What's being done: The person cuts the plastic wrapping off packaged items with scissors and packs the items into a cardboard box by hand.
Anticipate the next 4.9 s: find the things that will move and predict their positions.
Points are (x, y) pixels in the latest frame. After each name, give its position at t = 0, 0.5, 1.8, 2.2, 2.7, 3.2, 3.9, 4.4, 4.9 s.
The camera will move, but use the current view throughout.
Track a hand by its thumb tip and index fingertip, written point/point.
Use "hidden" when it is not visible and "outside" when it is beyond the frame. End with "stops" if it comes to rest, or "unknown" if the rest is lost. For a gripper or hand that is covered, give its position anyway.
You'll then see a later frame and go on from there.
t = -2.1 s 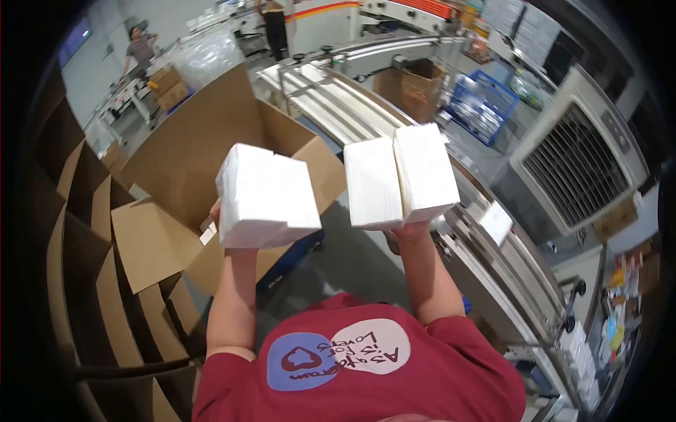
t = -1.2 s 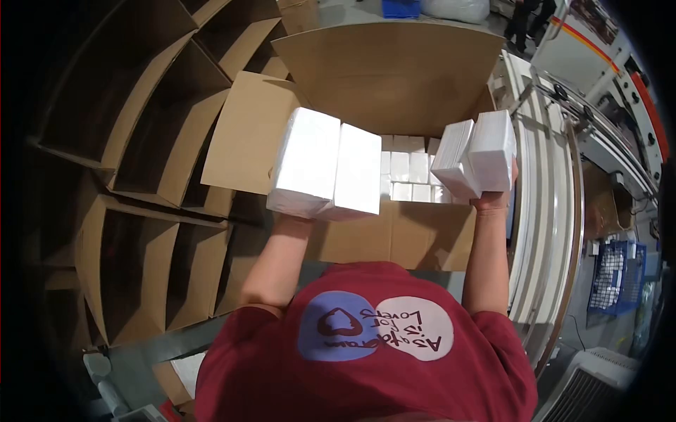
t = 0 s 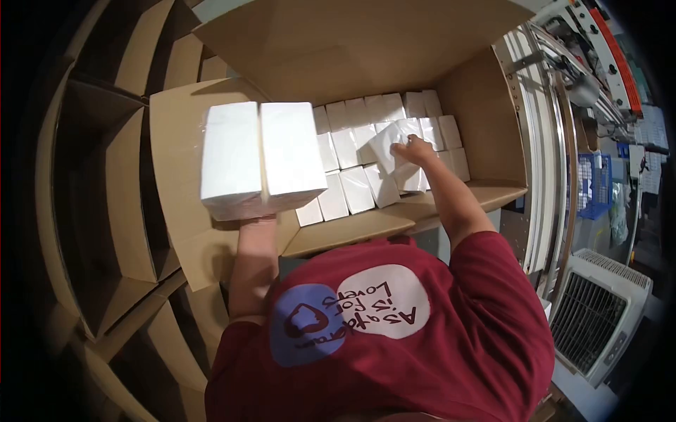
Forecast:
white wrapped tissue pack: (232, 158) (256, 154) outside outside hidden hidden hidden hidden hidden
white wrapped tissue pack: (293, 153) (299, 152) (302, 155) (273, 167) (328, 132) (369, 140) (410, 54) outside hidden
white wrapped tissue pack: (388, 146) (367, 127) (367, 127) (367, 127) (367, 127) (367, 127) (367, 127) (367, 127) (352, 117)
left hand: (221, 163)/(246, 133) (218, 165)/(242, 137) (269, 156)/(264, 137) (253, 171)/(222, 143) (292, 148)/(297, 141) (330, 156)/(336, 154) (297, 143)/(303, 137) (321, 209)/(318, 204) (316, 201)/(313, 195)
right hand: (392, 149)/(412, 139) (335, 104)/(340, 83) outside (310, 10)/(305, 21) (357, 102)/(320, 118) (381, 115)/(340, 138) (438, 41)/(416, 33) outside (366, 118)/(370, 103)

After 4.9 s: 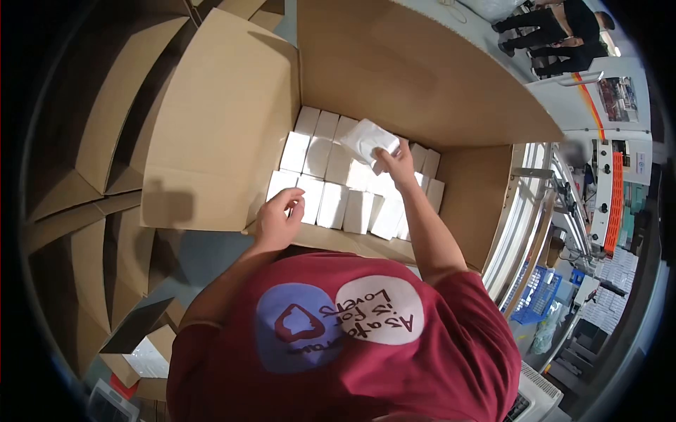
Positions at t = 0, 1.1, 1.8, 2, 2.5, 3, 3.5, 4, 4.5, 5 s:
white wrapped tissue pack: (371, 145) (414, 189) (430, 201) (424, 203) (423, 208) (423, 195) (566, 47) hidden hidden hidden
white wrapped tissue pack: (387, 218) (387, 218) (387, 218) (387, 218) (387, 218) (387, 218) (387, 218) (384, 221) (424, 186) (438, 190)
left hand: (302, 201)/(301, 194) (357, 152)/(374, 141) (394, 169)/(399, 170) (398, 174)/(393, 175) (395, 179)/(390, 179) (380, 175)/(378, 177) (312, 209)/(311, 204) (316, 207)/(318, 204) (349, 202)/(347, 186) (418, 222)/(418, 169)
right hand: (379, 150)/(388, 139) (410, 173)/(403, 148) (437, 178)/(398, 157) (432, 180)/(397, 161) (437, 188)/(400, 167) (432, 191)/(420, 164) (556, 59)/(600, 64) (376, 203)/(392, 195) (449, 196)/(444, 159) (457, 179)/(419, 157)

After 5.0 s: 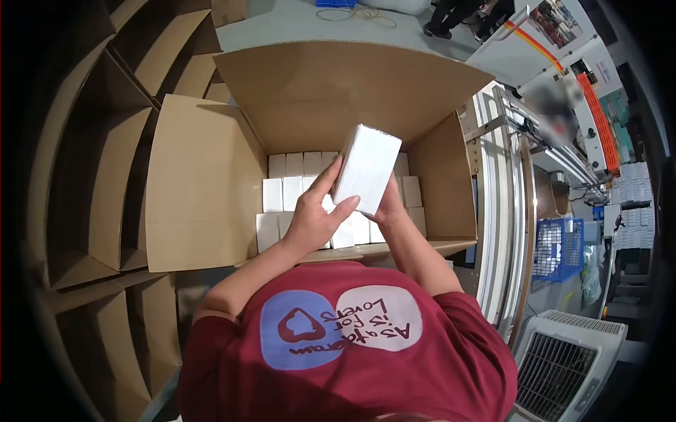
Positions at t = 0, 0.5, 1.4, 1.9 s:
white wrapped tissue pack: (365, 169) (321, 149) (328, 167) (353, 182)
left hand: (354, 200)/(338, 158) (292, 143)/(313, 140) (319, 159)/(330, 140) (328, 169)/(332, 169)
right hand: (387, 155)/(348, 151) (334, 186)/(365, 131) (329, 175)/(348, 125) (347, 177)/(374, 143)

